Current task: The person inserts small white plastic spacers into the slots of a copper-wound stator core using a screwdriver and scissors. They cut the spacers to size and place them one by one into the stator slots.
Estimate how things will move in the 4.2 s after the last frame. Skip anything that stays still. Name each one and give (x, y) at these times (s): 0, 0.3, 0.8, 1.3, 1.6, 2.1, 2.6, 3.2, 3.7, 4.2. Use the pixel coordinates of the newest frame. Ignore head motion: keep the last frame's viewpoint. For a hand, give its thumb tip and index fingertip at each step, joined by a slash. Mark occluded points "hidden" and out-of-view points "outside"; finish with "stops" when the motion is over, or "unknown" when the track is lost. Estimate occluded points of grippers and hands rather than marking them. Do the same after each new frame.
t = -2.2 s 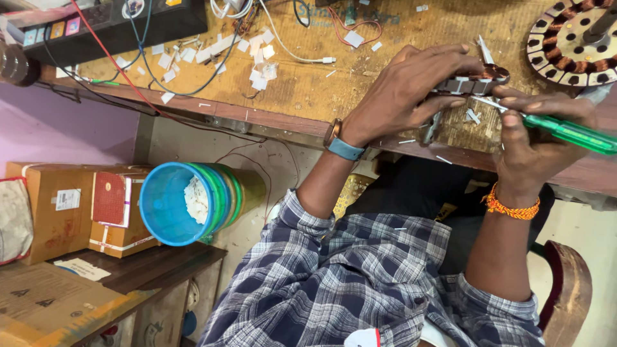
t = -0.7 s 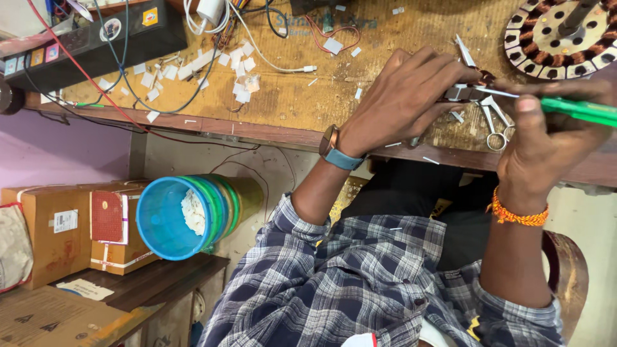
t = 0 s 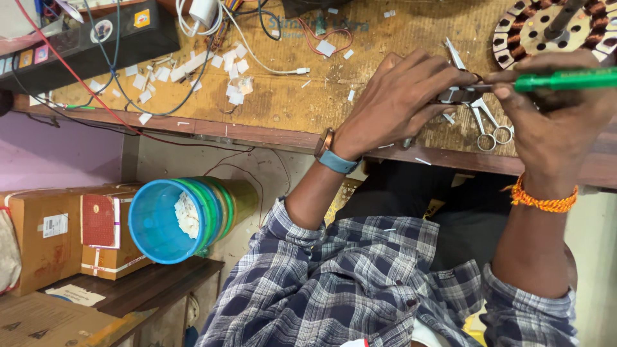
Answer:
green-handled screwdriver: (545, 83) (542, 86) (544, 105) (538, 123) (535, 130) (523, 153) (502, 157) (509, 163) (563, 114) (565, 101)
small dark copper-wound stator: (461, 93) (460, 92) (447, 91) (451, 93) (457, 94) (463, 97) (463, 96) (462, 97) (466, 95) (472, 98)
left hand: (449, 110)/(471, 70) (452, 110)/(475, 69) (437, 113)/(455, 65) (445, 117)/(467, 59) (446, 113)/(467, 75) (456, 114)/(472, 84) (455, 111)/(470, 82) (452, 112)/(469, 81) (457, 112)/(474, 75) (461, 117)/(479, 83)
right hand: (500, 86)/(532, 71) (497, 88)/(529, 75) (507, 104)/(542, 91) (492, 109)/(525, 102) (488, 112)/(523, 109) (485, 120)/(511, 120) (475, 122)/(493, 129) (476, 130)/(499, 134) (515, 100)/(554, 95) (514, 102)/(543, 93)

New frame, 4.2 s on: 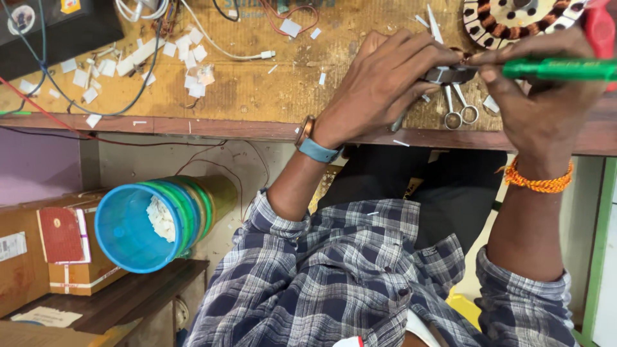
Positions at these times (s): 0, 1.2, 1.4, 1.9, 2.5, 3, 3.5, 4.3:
green-handled screwdriver: (540, 69) (535, 80) (534, 88) (535, 72) (534, 74) (538, 89) (531, 118) (526, 132)
left hand: (438, 92)/(454, 55) (430, 102)/(443, 56) (434, 104)/(445, 58) (441, 108)/(459, 64) (444, 103)/(459, 61) (446, 102)/(462, 55) (449, 109)/(464, 57) (453, 100)/(466, 57)
right hand: (489, 74)/(518, 62) (495, 73)/(524, 67) (492, 81)/(518, 75) (487, 77)/(517, 61) (475, 67)/(501, 58) (491, 75)/(514, 71) (480, 99)/(502, 95) (488, 100)/(503, 104)

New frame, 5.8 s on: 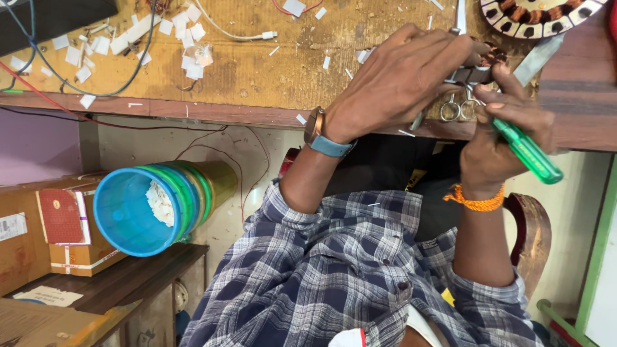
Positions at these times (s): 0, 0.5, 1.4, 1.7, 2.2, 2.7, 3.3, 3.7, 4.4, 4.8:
green-handled screwdriver: (516, 140) (509, 144) (507, 146) (541, 116) (552, 92) (539, 76) (555, 41) (550, 107) (520, 103) (512, 132)
small dark copper-wound stator: (470, 69) (471, 73) (462, 72) (443, 76) (454, 57) (445, 63) (453, 61) (457, 59) (448, 58) (458, 59)
left hand: (456, 90)/(474, 47) (460, 92)/(473, 52) (451, 94)/(464, 56) (436, 78)/(471, 20) (439, 63)/(498, 4) (439, 88)/(461, 40) (446, 85)/(478, 34) (451, 88)/(478, 35) (446, 85)/(473, 28) (451, 77)/(486, 34)
right hand: (479, 101)/(501, 105) (476, 104)/(493, 110) (473, 107)/(496, 111) (506, 97)/(528, 90) (515, 82)/(536, 76) (488, 68)/(506, 62) (509, 49)/(538, 31) (497, 82)/(525, 82) (474, 79)/(484, 85) (469, 84)/(484, 93)

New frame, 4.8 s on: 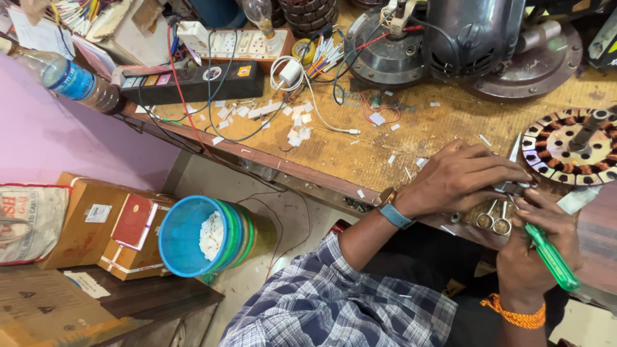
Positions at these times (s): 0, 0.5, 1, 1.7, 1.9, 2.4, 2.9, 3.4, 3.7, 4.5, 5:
green-handled screwdriver: (547, 251) (557, 240) (568, 246) (563, 242) (568, 232) (553, 256) (580, 242) (589, 222) (589, 218) (577, 199) (575, 226)
left hand: (496, 197)/(526, 173) (489, 202)/(517, 175) (493, 197)/(526, 173) (495, 201)/(530, 159) (497, 203)/(524, 159) (504, 204)/(524, 180) (483, 192)/(513, 157) (496, 190)/(528, 155) (494, 199)/(523, 171) (496, 200)/(524, 177) (503, 206)/(523, 173)
right hand: (511, 204)/(523, 214) (519, 207)/(528, 215) (534, 206)/(538, 213) (527, 216)/(543, 221) (531, 205)/(543, 210) (521, 208)/(531, 218) (538, 215)/(554, 217) (562, 208)/(580, 210) (554, 203)/(568, 206) (543, 193)/(556, 192) (539, 205)/(556, 205)

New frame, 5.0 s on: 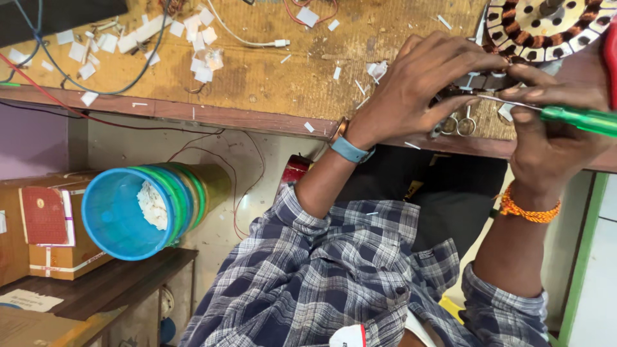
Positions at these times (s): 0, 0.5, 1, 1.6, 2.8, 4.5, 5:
green-handled screwdriver: (559, 114) (553, 122) (547, 112) (553, 138) (542, 114) hidden hidden
small dark copper-wound stator: (474, 84) (475, 84) (469, 92) (480, 94) (490, 79) (411, 81) (402, 90)
left hand: (473, 105)/(499, 56) (472, 108)/(495, 59) (451, 111)/(490, 69) (447, 111)/(515, 64) (461, 81)/(501, 56) (375, 100)/(341, 35) (174, 89)/(158, 80)
right hand: (517, 95)/(537, 91) (501, 98)/(521, 96) (517, 106)/(523, 98) (512, 114)/(530, 116) (494, 105)/(505, 102) unknown

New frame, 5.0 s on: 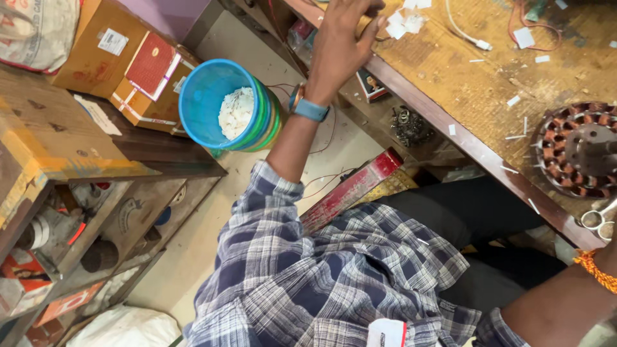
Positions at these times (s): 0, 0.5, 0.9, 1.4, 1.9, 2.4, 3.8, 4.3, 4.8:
thin red wire loop: (533, 31) (533, 31) (530, 20) (528, 25) (527, 30) (525, 35) (451, 125) (449, 94) hidden
left hand: (383, 19)/(378, 3) (482, 46)/(496, 26) (518, 31)/(531, 14) (542, 9)/outside (534, 12)/outside (490, 105)/(504, 61) (420, 130)/(443, 122) (439, 116)/(446, 108) (533, 129)/(527, 67)

